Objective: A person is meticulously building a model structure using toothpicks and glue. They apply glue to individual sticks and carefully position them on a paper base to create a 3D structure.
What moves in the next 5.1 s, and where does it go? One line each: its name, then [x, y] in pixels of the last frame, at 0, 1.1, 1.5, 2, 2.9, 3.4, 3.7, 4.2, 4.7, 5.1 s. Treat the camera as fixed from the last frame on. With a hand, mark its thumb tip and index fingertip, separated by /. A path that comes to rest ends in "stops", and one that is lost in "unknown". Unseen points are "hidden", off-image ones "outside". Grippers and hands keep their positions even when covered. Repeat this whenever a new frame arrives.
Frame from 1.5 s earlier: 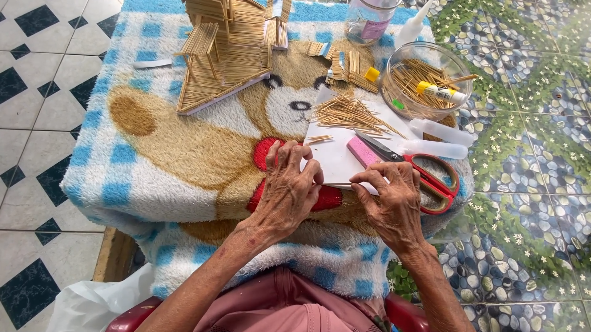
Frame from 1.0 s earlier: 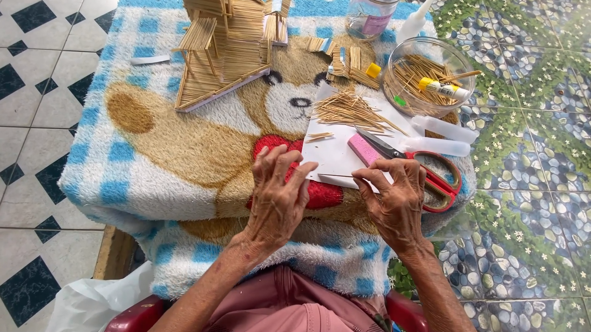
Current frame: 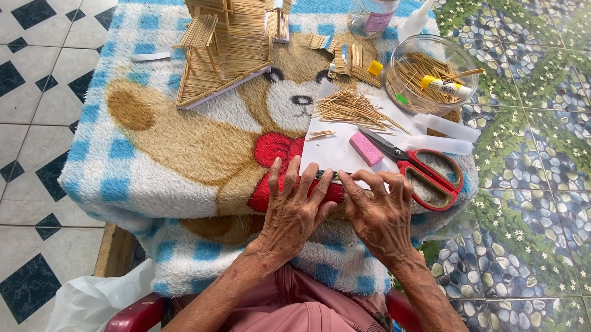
yellow and white glue stick: [447, 88] [447, 88] [447, 88] [445, 79] [442, 65] [406, 73] [448, 31] [349, 151] [344, 151] [330, 156]
left hand: [336, 198]/[330, 171] [335, 200]/[328, 170] [337, 198]/[334, 164] [332, 192]/[332, 166] [327, 191]/[331, 166] [326, 197]/[330, 172] [319, 191]/[329, 166] [316, 191]/[322, 160] [315, 195]/[323, 180] [313, 197]/[321, 182]
right hand: [350, 193]/[339, 173] [377, 138]/[385, 134] [377, 97]/[383, 90] [411, 52]/[413, 49] [460, 53]/[454, 60] [419, 80]/[409, 63] [435, 40]/[452, 23] [347, 158]/[353, 138] [336, 163]/[337, 157] [329, 165]/[333, 157]

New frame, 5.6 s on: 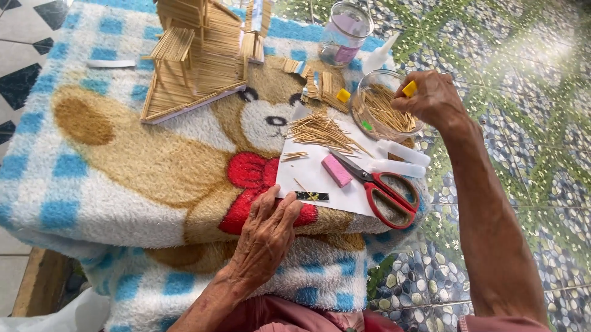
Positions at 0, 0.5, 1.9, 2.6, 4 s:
yellow and white glue stick: [407, 90] [381, 124] [401, 84] [347, 153] [331, 178]
right hand: [392, 107]/[399, 100] [367, 112]/[367, 119] [392, 97]/[397, 93] [342, 142]/[335, 154] [314, 184]/[316, 178]

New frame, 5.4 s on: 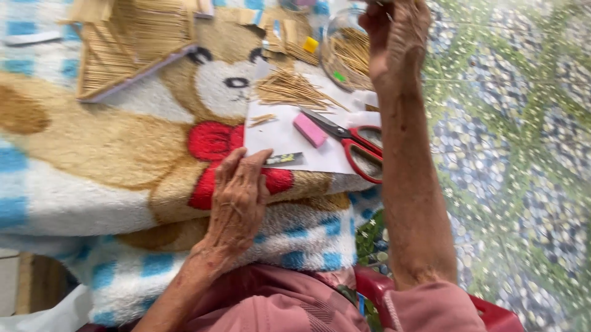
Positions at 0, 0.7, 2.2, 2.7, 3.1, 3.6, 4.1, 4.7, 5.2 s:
black patterned paper strip: [284, 160] [269, 162] [270, 160] [271, 161] [270, 161] [263, 160] [267, 160] stops
yellow and white glue stick: hidden [289, 141] [265, 140] [266, 140] [272, 145] [275, 140] [279, 140] [292, 140] [296, 137]
left hand: [257, 179]/[268, 152] [251, 177]/[257, 142] [295, 209]/[292, 182] [293, 198]/[283, 165] [294, 196]/[284, 163] [267, 191]/[266, 178] [257, 175]/[258, 160] [257, 166]/[248, 168] [256, 165]/[249, 168]
right hand: outside [267, 145]/[272, 138] [249, 152]/[250, 145] [252, 142]/[253, 134] [256, 148]/[260, 142] [258, 148]/[261, 142] [260, 148]/[265, 141] [277, 145]/[278, 137] [281, 145]/[283, 137]

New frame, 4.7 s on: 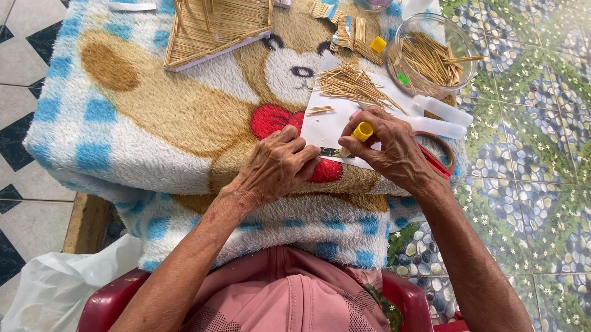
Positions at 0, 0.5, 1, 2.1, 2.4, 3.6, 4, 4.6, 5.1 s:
black patterned paper strip: [332, 152] [335, 153] [344, 148] [347, 143] [345, 144] [335, 148] stops
yellow and white glue stick: [357, 137] [362, 135] [478, 51] [453, 67] stops
left hand: [317, 157]/[309, 157] [317, 156]/[310, 158] [324, 155]/[317, 153] [327, 153]/[324, 141] [326, 154]/[324, 143] [317, 153]/[318, 149] stops
right hand: [342, 140]/[344, 132] [346, 140]/[349, 134] [456, 37]/[479, 57] [398, 87]/[395, 91] [383, 72]/[383, 78] [355, 156]/[352, 155] [353, 154]/[351, 154] [350, 150]/[348, 149] [352, 151]/[341, 151]

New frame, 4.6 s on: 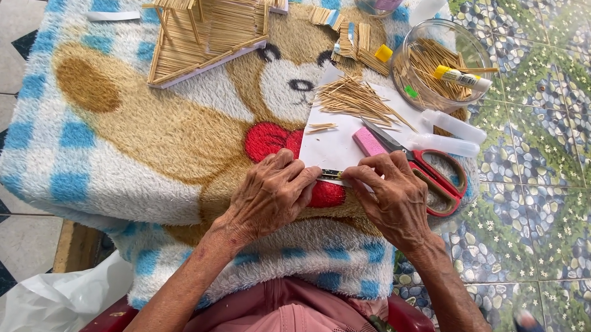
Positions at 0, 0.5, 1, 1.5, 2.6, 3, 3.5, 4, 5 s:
left hand: [312, 179]/[316, 175] [311, 178]/[317, 174] [316, 190]/[328, 176] [317, 195]/[330, 174] [316, 195]/[331, 173] [318, 193]/[330, 173] [319, 192]/[332, 173] [319, 190]/[333, 172] [324, 192]/[330, 172]
right hand: [351, 175]/[348, 174] [353, 176]/[341, 177] [353, 176]/[339, 177] [355, 175]/[347, 169] [383, 96]/[381, 93] [377, 100]/[376, 99] [378, 120]/[374, 113] [376, 96]/[373, 96] [344, 174]/[346, 169]

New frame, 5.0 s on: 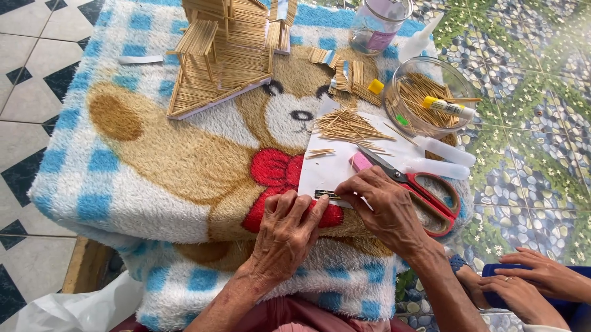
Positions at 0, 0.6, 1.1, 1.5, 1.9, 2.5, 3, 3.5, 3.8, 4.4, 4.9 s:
wooden toothpick: hidden hidden hidden hidden hidden [354, 177] [351, 183] [333, 193] stops
left hand: [321, 214]/[326, 195] [318, 214]/[324, 195] [318, 212]/[323, 195] [318, 211]/[325, 194] [316, 209]/[325, 192] [318, 210]/[324, 192] [315, 214]/[325, 195] [318, 215]/[324, 196] [313, 216]/[324, 195] [311, 216]/[325, 196] [307, 213]/[325, 194]
right hand: [340, 197]/[341, 192] [341, 196]/[334, 195] [357, 190]/[352, 180] [359, 198]/[359, 191] [368, 188]/[369, 185] [367, 182]/[371, 182] [365, 189]/[369, 191] [344, 193]/[353, 194] [347, 189]/[354, 192] [345, 190]/[351, 193] [336, 198]/[334, 190]

